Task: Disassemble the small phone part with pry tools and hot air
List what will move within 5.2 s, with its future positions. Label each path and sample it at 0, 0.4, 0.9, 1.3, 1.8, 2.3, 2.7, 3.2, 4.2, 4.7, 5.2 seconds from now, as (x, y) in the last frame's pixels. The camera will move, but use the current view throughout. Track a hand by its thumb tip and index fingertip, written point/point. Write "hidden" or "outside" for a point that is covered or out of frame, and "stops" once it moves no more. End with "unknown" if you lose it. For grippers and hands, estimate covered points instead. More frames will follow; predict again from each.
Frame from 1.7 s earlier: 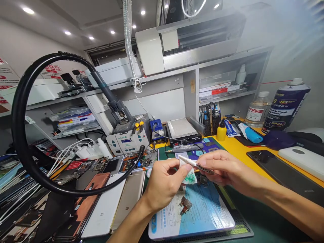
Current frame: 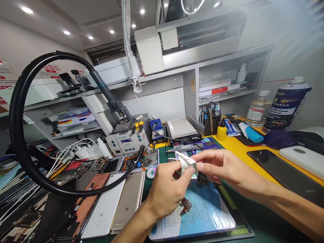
left hand: (194, 169)/(185, 182) (193, 167)/(193, 167) (189, 162)/(189, 177) (188, 163)/(191, 177) (192, 164)/(191, 180) (191, 163)/(193, 179) (191, 164)/(194, 175) (189, 163)/(192, 176) (192, 163)/(196, 174) (190, 164)/(194, 178) (193, 165)/(198, 180)
right hand: (196, 167)/(187, 162) (196, 167)/(188, 163) (195, 167)/(188, 163) (193, 167)/(188, 162) (193, 168)/(188, 164) (195, 164)/(184, 160) (197, 167)/(182, 158) (194, 168)/(182, 158) (196, 162)/(184, 159) stops

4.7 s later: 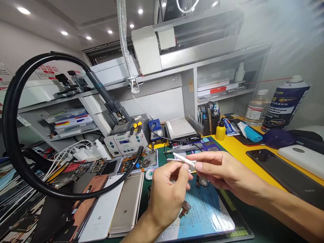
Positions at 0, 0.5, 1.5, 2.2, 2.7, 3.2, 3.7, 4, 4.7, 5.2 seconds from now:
metal scalpel with perforated handle: (193, 165) (191, 164) (191, 165) (188, 162) (188, 161) (197, 164) (209, 172) (222, 179) (220, 173) (221, 173)
white wipe with green stain: (186, 161) (185, 161) (185, 162) (181, 159) (181, 159) (180, 157) (184, 159) (192, 165) (190, 164) (187, 164)
left hand: (188, 165)/(193, 179) (191, 167)/(197, 182) (188, 164)/(192, 174) (193, 165)/(196, 178) (194, 161)/(196, 176) (184, 157)/(190, 172) (183, 157)/(191, 168) (197, 168)/(204, 183) (197, 167)/(203, 183) (200, 168)/(206, 179)
right hand: (193, 165)/(184, 161) (192, 167)/(184, 161) (192, 167)/(183, 165) (197, 170)/(185, 163) (198, 171)/(186, 163) (195, 175)/(189, 150) (199, 186)/(197, 150) (204, 175)/(199, 157) (200, 170)/(194, 161) (203, 173)/(195, 167)

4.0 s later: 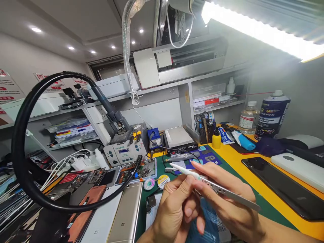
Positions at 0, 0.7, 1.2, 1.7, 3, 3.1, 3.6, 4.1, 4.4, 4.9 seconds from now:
metal scalpel with perforated handle: (214, 186) (212, 181) (213, 180) (222, 178) (215, 177) (213, 176) (213, 170) (206, 157) (204, 161) (213, 173)
white wipe with green stain: (187, 173) (185, 173) (183, 173) (189, 173) (196, 182) (195, 181) (197, 175) (199, 161) (195, 167) (200, 178)
left hand: (192, 175)/(199, 191) (192, 175)/(198, 191) (194, 176)/(201, 186) (194, 179)/(192, 169) (191, 186)/(192, 192) (191, 185)/(193, 187) (189, 182)/(191, 180) (169, 164)/(171, 164) (186, 179)/(189, 179) (192, 185)/(197, 194)
right hand: (198, 183)/(193, 166) (195, 178)/(189, 170) (197, 180)/(189, 175) (199, 176)/(195, 174) (191, 194)/(180, 172) (192, 191)/(180, 176) (190, 178)/(186, 183) (193, 163)/(191, 169) (190, 170)/(191, 181) (192, 182)/(186, 174)

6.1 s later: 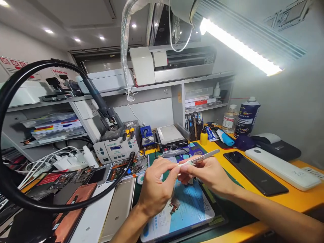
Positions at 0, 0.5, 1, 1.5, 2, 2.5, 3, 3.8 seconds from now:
metal scalpel with perforated handle: (198, 159) (199, 156) (199, 155) (198, 155) (194, 166) (189, 170) (188, 165) (185, 166)
white wipe with green stain: (187, 164) (189, 162) (191, 162) (190, 164) (189, 176) (186, 180) (185, 174) (183, 175)
left hand: (180, 170)/(185, 174) (179, 170)/(185, 171) (178, 172)/(186, 164) (166, 161)/(171, 159) (183, 217)/(172, 203) (176, 206)/(172, 204) (175, 203)/(173, 201) (175, 204)/(175, 200)
right hand: (181, 169)/(178, 167) (183, 163)/(180, 176) (186, 159)/(185, 174) (184, 167)/(186, 176) (183, 182)/(187, 190) (180, 185)/(188, 193) (179, 178)/(190, 185) (176, 182)/(186, 185)

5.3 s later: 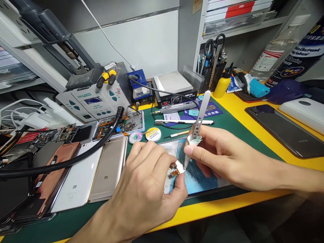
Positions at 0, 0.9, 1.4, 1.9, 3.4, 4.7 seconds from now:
metal scalpel with perforated handle: (197, 126) (198, 126) (198, 125) (197, 127) (197, 127) (251, 180)
white wipe with green stain: (193, 140) (193, 141) (195, 137) (193, 139) (193, 141) (196, 164)
small phone camera module with flex cable: (178, 169) (177, 169) (179, 167) (179, 168) (179, 168) (168, 160)
left hand: (177, 171)/(177, 168) (177, 172)/(177, 169) (178, 172)/(178, 169) (178, 171)/(178, 168) (178, 171)/(179, 166) (167, 165)/(166, 161)
right hand: (182, 151)/(195, 153) (182, 157)/(196, 155) (184, 152)/(194, 147) (183, 154)/(197, 151) (183, 155)/(192, 154) (207, 167)/(197, 175)

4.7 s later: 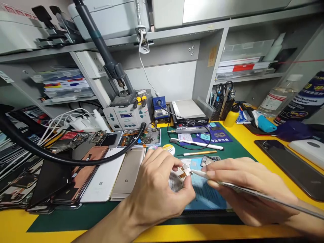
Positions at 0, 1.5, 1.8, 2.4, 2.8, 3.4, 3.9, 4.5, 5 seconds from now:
metal scalpel with perforated handle: (248, 192) (239, 156) (220, 146) (217, 148) (253, 163) (249, 176) (250, 175) (246, 150) (232, 131)
white wipe with green stain: (209, 176) (221, 162) (210, 156) (208, 155) (228, 167) (219, 175) (219, 174) (226, 157) (220, 138)
small phone camera module with flex cable: (185, 171) (184, 169) (185, 169) (186, 170) (185, 170) (185, 172) (185, 173) (185, 172) (190, 181)
left hand: (184, 176)/(183, 172) (183, 172)/(182, 168) (183, 173)/(183, 169) (184, 175)/(184, 170) (184, 173)/(183, 169) (185, 173)/(183, 173) (185, 174)/(183, 173) (185, 174)/(183, 173) (188, 182)/(190, 180)
right hand: (217, 181)/(209, 183) (210, 166)/(210, 167) (205, 158)/(209, 166) (206, 157)/(211, 167) (217, 170)/(213, 169) (208, 180)/(203, 177) (210, 180)/(204, 178) (211, 160)/(216, 171) (216, 135)/(214, 144)

